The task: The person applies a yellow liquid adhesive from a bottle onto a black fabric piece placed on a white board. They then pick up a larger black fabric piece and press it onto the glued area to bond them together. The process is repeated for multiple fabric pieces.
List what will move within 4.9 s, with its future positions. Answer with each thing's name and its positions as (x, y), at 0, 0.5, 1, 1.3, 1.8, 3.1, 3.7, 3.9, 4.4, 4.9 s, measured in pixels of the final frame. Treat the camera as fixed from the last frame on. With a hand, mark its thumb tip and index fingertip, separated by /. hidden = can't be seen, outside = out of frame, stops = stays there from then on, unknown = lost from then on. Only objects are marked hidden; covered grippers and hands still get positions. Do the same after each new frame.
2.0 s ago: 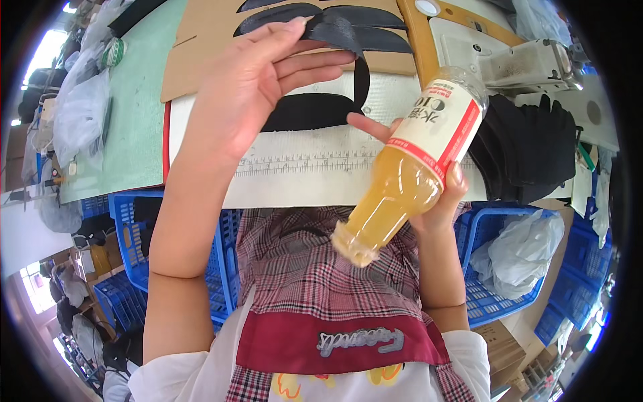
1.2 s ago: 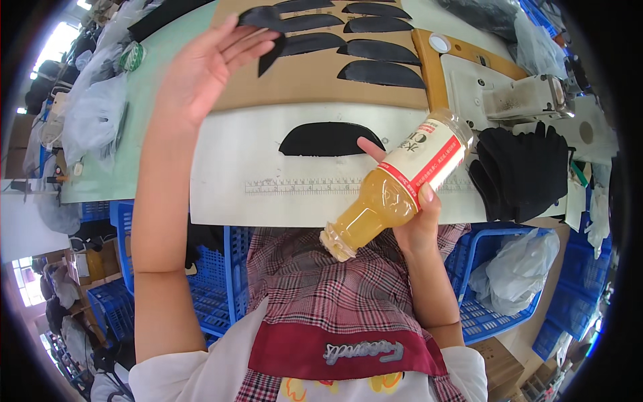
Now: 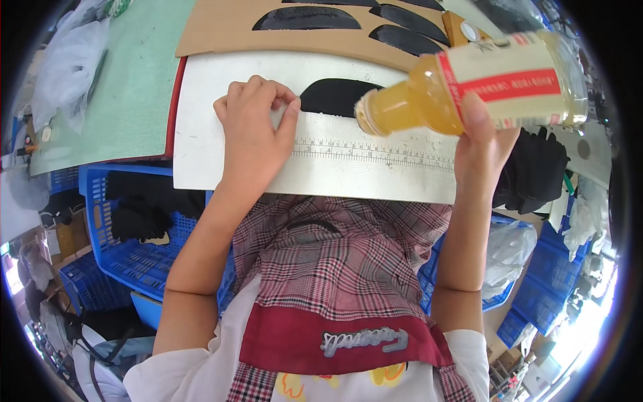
plastic bottle of yellow glue: (472, 88) (386, 53) (514, 105) (387, 35) (517, 112) (454, 154) (449, 163) (434, 153) (429, 150) (439, 152)
curved black fabric piece: (338, 97) (348, 98) (357, 99) (352, 109) (356, 100) (348, 103) (375, 72) (403, 51) outside outside
left hand: (293, 104)/(287, 103) (298, 108)/(295, 104) (295, 108)/(291, 107) (299, 108)/(297, 107) (291, 105)/(289, 104) (294, 91)/(290, 95) (357, 48)/(356, 66) (381, 17)/(394, 36) outside outside
right hand: (459, 95)/(465, 73) (310, 114)/(333, 60) (477, 105)/(500, 93) (335, 69)/(358, 38) (518, 113)/(522, 97) (484, 173)/(437, 118) (472, 182)/(426, 120) (460, 164)/(419, 107) (448, 164)/(429, 103) (458, 169)/(433, 117)

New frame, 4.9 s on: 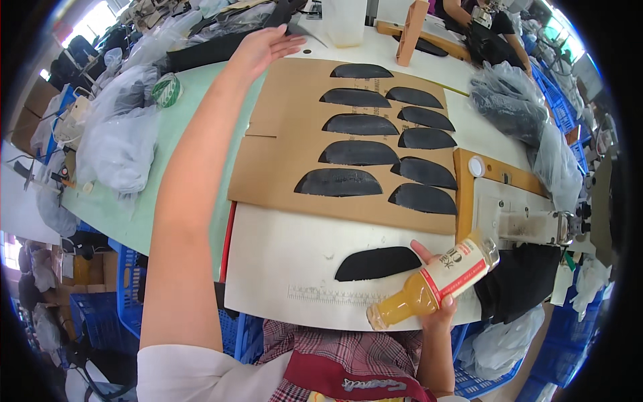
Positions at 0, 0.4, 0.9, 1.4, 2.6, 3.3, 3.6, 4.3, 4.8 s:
plastic bottle of yellow glue: (438, 280) (440, 282) (474, 246) (419, 243) (475, 229) (451, 263) (452, 263) (443, 290) (415, 284)
curved black fabric piece: (298, 29) (296, 73) stops
curved black fabric piece: (378, 263) (378, 263) (378, 263) (352, 259) (385, 254) (367, 250) (369, 250) (386, 246) (403, 169)
left hand: (283, 28)/(295, 34) (251, 70)/(248, 80) (331, 264)/(326, 260) (341, 259)/(339, 257) (339, 261)/(336, 260) (325, 261)/(320, 238) (326, 261)/(322, 245) (362, 240)/(361, 240) (350, 160)/(373, 162)
right hand: (449, 297)/(439, 247) (456, 296)/(440, 248) (491, 254)/(475, 216) (366, 277)/(387, 237) (434, 247)/(460, 220) (473, 275)/(449, 231) (475, 275)/(446, 233) (461, 304)/(431, 257) (429, 295)/(415, 243)

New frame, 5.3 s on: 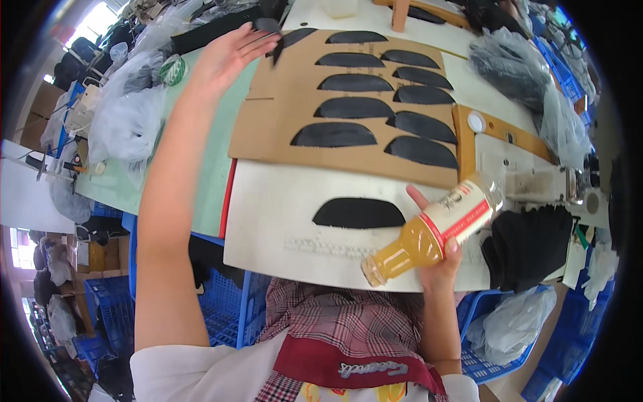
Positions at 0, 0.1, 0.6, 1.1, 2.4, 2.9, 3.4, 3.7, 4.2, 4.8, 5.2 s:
plastic bottle of yellow glue: (437, 227) (439, 235) (442, 239) (462, 196) (443, 173) (443, 177) (505, 193) (494, 185) (503, 180) (483, 199) (467, 231)
curved black fabric piece: (269, 30) (287, 16) (289, 57) stops
curved black fabric piece: (359, 213) (359, 213) (359, 213) (359, 213) (403, 213) (400, 212) (404, 202) (403, 200) (400, 206) (362, 196) (363, 197)
left hand: (249, 24)/(265, 29) (263, 14)/(279, 17) (240, 67)/(243, 73) (316, 214)/(312, 210) (362, 200)/(357, 199) (361, 202)/(356, 204) (359, 201)/(353, 201) (357, 199)/(352, 202) (351, 202)/(347, 203) (307, 200)/(309, 190) (319, 208)/(318, 192)
right hand: (452, 240)/(445, 188) (453, 245)/(447, 194) (462, 248)/(439, 202) (479, 200)/(464, 169) (405, 194)/(425, 169) (398, 201)/(419, 175) (467, 213)/(493, 186) (461, 190)/(484, 166) (462, 200)/(483, 180) (505, 198)/(493, 177) (495, 237)/(467, 201)

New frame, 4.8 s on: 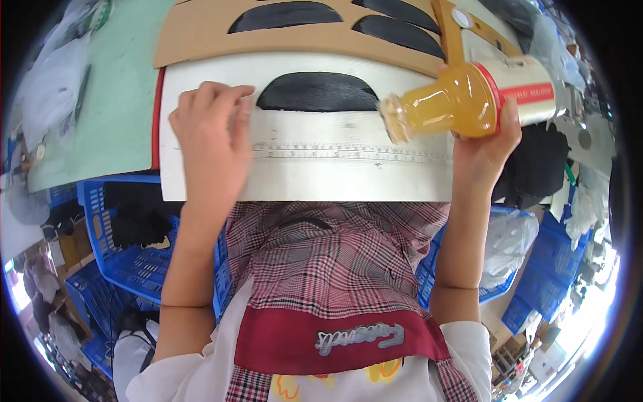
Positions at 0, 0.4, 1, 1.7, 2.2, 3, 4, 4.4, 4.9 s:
plastic bottle of yellow glue: (474, 98) (456, 136) (452, 140) (434, 142) (415, 139) (433, 152) (412, 49) (367, 49) (463, 55)
curved black fabric piece: (318, 92) (319, 94) (313, 96) (311, 79) outside outside stops
curved black fabric piece: hidden hidden hidden (307, 99) (307, 99) (307, 99) (307, 99) (287, 102) (324, 95)
left hand: (247, 106)/(248, 94) (263, 112)/(259, 93) (255, 93)/(252, 96) (258, 50)/(279, 54) outside (156, 4)/(160, 12) (267, 114)/(262, 112) (273, 116)/(270, 112) (268, 116)/(263, 113)
right hand: (504, 99)/(483, 77) (493, 145)/(451, 101) (486, 149)/(435, 105) (458, 146)/(412, 103) (434, 143)/(404, 93) (459, 170)/(422, 102) (352, 86)/(377, 45) (301, 114)/(318, 57) (423, 65)/(444, 44)

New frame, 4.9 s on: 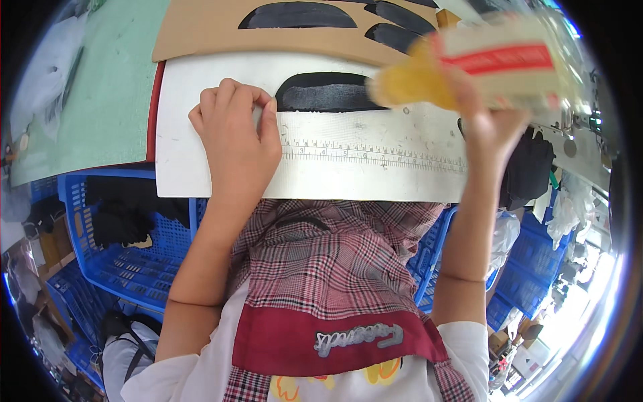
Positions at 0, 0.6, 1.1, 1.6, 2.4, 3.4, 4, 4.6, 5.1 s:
plastic bottle of yellow glue: (477, 68) (489, 82) (451, 143) (447, 145) (401, 134) (427, 148) (459, 86) (376, 47) (495, 93)
curved black fabric piece: (332, 92) (336, 94) (328, 95) (327, 95) (362, 12) (213, 2) outside stops
left hand: (269, 110)/(264, 107) (270, 109)/(265, 106) (268, 118)/(262, 93) (266, 113)/(259, 94) outside (143, 16)/(150, 17) (269, 109)/(260, 106) (276, 110)/(271, 107) (270, 111)/(266, 110)
right hand: (440, 74)/(458, 55) (446, 97)/(473, 75) (478, 158)/(445, 110) (474, 163)/(441, 114) (425, 144)/(390, 93) (460, 154)/(431, 97) (456, 91)/(449, 68) (298, 110)/(324, 57) (459, 94)/(483, 82)

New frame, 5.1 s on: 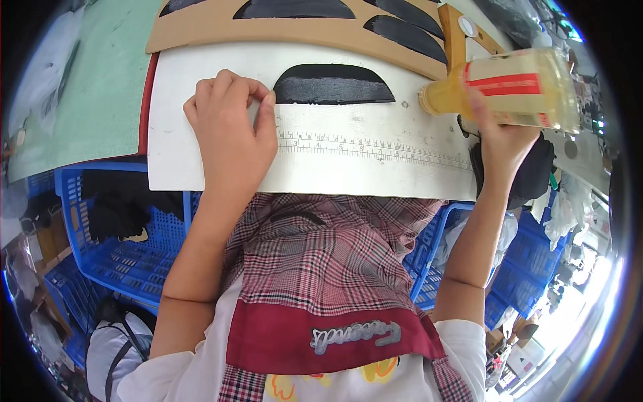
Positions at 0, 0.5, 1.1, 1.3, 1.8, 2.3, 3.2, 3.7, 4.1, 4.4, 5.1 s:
plastic bottle of yellow glue: (497, 90) (406, 32) (513, 113) (440, 43) (501, 87) (485, 170) (458, 156) (444, 156) (432, 152) (419, 143) (399, 151)
curved black fabric piece: (334, 85) (320, 96) (339, 88) (335, 93) (343, 92) (348, 91) (342, 95) (341, 93) (426, 30) outside outside
left hand: (267, 102)/(263, 101) (273, 104)/(269, 101) (260, 96)/(251, 97) (260, 98)/(252, 97) (267, 101)/(262, 99) (264, 103)/(259, 80) (258, 94)/(258, 94) (254, 99)/(250, 102) outside/(377, 15) outside unknown
right hand: (461, 90)/(485, 79) (327, 74)/(354, 33) (530, 117)/(528, 93) (389, 49)/(406, 29) (473, 93)/(488, 77) (526, 194)/(483, 125) (484, 185)/(442, 116) (464, 183)/(417, 114) (467, 166)/(407, 101) (452, 153)/(403, 94) (424, 164)/(384, 98)

